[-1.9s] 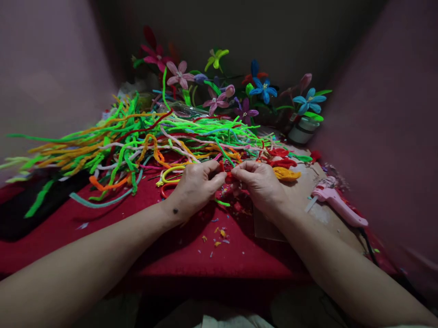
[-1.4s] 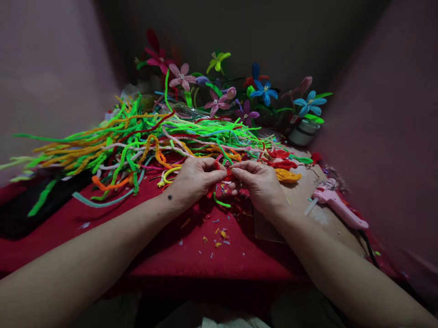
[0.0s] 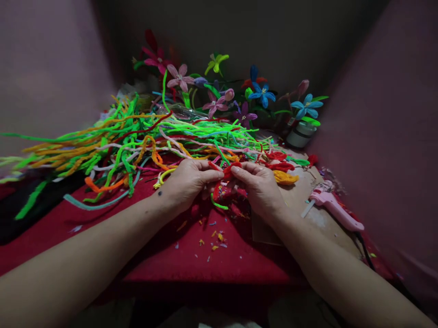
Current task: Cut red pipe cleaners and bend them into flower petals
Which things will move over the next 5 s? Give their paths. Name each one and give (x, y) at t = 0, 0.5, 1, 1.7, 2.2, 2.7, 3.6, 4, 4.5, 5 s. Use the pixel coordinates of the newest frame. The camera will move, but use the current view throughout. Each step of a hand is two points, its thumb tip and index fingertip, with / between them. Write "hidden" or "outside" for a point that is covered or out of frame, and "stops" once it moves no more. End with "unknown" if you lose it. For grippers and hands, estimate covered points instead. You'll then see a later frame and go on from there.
red pipe cleaner petal: (227, 173) (226, 176) (228, 180) (232, 182) (232, 172) (234, 172) (234, 169) (231, 173) (228, 184) (232, 183)
left hand: (227, 176)/(223, 179) (227, 179)/(223, 183) (227, 183)/(219, 189) (234, 182)/(230, 187) (233, 181)/(229, 181) (229, 183)/(227, 190) (230, 184)/(227, 181) (227, 171)/(224, 176) (227, 177)/(230, 178) (229, 172)/(229, 175)
right hand: (232, 169)/(231, 173) (234, 167)/(230, 176) (235, 166)/(235, 172) (235, 167)/(237, 174) (234, 166)/(235, 172) (227, 175)/(230, 182) (230, 171)/(236, 180) (225, 177)/(226, 182) (218, 185)/(225, 196) (220, 183)/(227, 194)

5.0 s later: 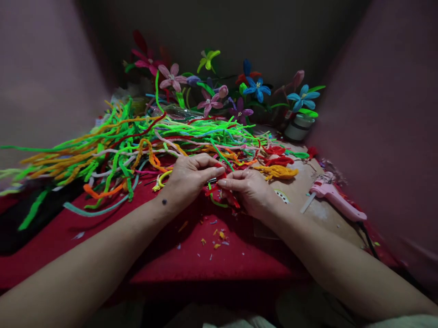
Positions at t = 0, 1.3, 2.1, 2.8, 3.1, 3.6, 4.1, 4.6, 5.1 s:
red pipe cleaner petal: (230, 181) (224, 180) (228, 170) (231, 172) (235, 169) (231, 174) (235, 171) (222, 177) (235, 171)
left hand: (226, 170)/(227, 173) (221, 167)/(222, 171) (225, 178)/(223, 179) (225, 177)/(224, 177) (224, 177)/(227, 179) (225, 181)/(220, 185) (222, 179)/(220, 182) (227, 172)/(228, 195) (209, 180)/(211, 186)
right hand: (218, 182)/(226, 192) (218, 182)/(226, 191) (225, 174)/(228, 176) (226, 176)/(227, 183) (226, 173)/(228, 179) (226, 176)/(224, 180) (225, 176)/(241, 184) (227, 175)/(225, 176) (227, 175)/(236, 184)

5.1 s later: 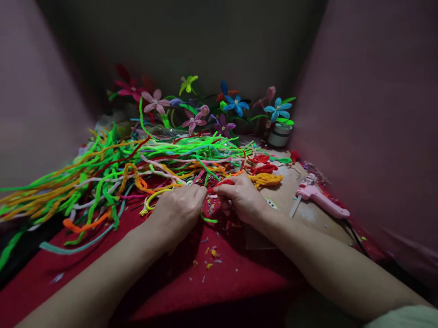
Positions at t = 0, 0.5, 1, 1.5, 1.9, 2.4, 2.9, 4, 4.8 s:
red pipe cleaner petal: (222, 185) (213, 163) (261, 155) (263, 164) (266, 167) (267, 167) stops
long red pipe cleaner: hidden hidden hidden hidden hidden hidden hidden (178, 161) (181, 145)
dark green pipe cleaner: (207, 170) hidden hidden hidden hidden hidden (207, 171) (229, 185) (229, 185)
left hand: (197, 198)/(200, 203) (203, 176)/(205, 175) (258, 157)/(254, 158) (258, 169)/(256, 172) (264, 164)/(257, 167) (263, 164)/(258, 165) (206, 164)/(206, 166) (163, 158)/(171, 160) (171, 142)/(168, 149)
right hand: (214, 191)/(223, 198) (214, 181)/(218, 187) (195, 232)/(206, 236) (195, 234)/(196, 236) (195, 230)/(200, 233) (196, 229)/(204, 233) (223, 176)/(226, 195) (202, 220)/(218, 229) (203, 214)/(216, 225)

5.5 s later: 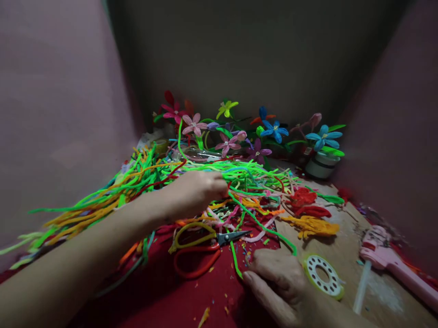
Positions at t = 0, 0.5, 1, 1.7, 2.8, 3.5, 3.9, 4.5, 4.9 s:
long red pipe cleaner: (241, 192) (209, 195) (251, 200) (311, 207) (303, 203) (304, 208) (308, 220) (308, 219) (292, 191)
left hand: (219, 197)/(221, 201) (176, 210)/(177, 217) unknown
right hand: (248, 275)/(265, 297) (248, 278)/(266, 301) (246, 289)/(266, 313) (241, 299)/(255, 309) (244, 306)/(257, 314) (241, 327)/outside outside outside (247, 321)/outside

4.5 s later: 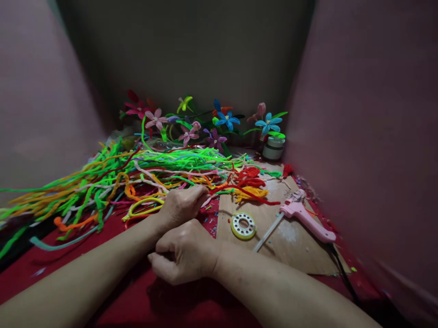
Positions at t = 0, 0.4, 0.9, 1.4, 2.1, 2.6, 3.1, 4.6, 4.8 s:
long red pipe cleaner: (234, 187) (216, 165) hidden hidden hidden hidden hidden hidden hidden
bunch of multicolored pipe cleaners: (127, 172) (127, 172) (122, 171) (129, 164) (131, 170) (123, 176) (109, 173) (105, 176) (106, 177)
left hand: (206, 195)/(204, 196) (185, 178)/(186, 180) (91, 170)/(91, 173) (156, 171)/(164, 162) (157, 185)/(162, 175) unknown
right hand: (148, 261)/(169, 264) (156, 251)/(174, 258) (156, 248)/(163, 257) (183, 149)/(177, 141) (183, 179)/(175, 171) (185, 176)/(176, 170) (127, 171)/(117, 169) (120, 201)/(116, 202) (126, 197)/(116, 200)

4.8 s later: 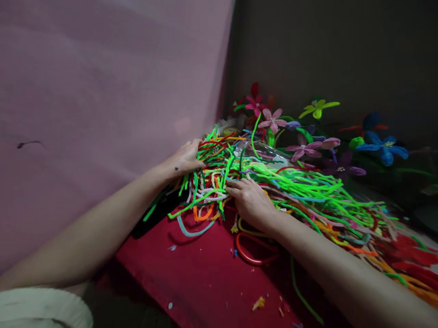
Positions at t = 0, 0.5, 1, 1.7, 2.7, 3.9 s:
long red pipe cleaner: hidden hidden (217, 170) (274, 182) (288, 217) hidden
bunch of multicolored pipe cleaners: (222, 167) (223, 167) (234, 161) (242, 167) (253, 179) (243, 170)
left hand: (206, 165)/(205, 143) (207, 183)/(201, 187) (217, 177)/(211, 184) (238, 184)/(236, 182) (248, 221)/(237, 228) (221, 183)/(212, 184)
right hand: (235, 196)/(224, 192) (239, 194)/(224, 190) (225, 181)/(216, 171) (309, 178)/(296, 183) (322, 215)/(315, 217) (293, 173)/(290, 173)

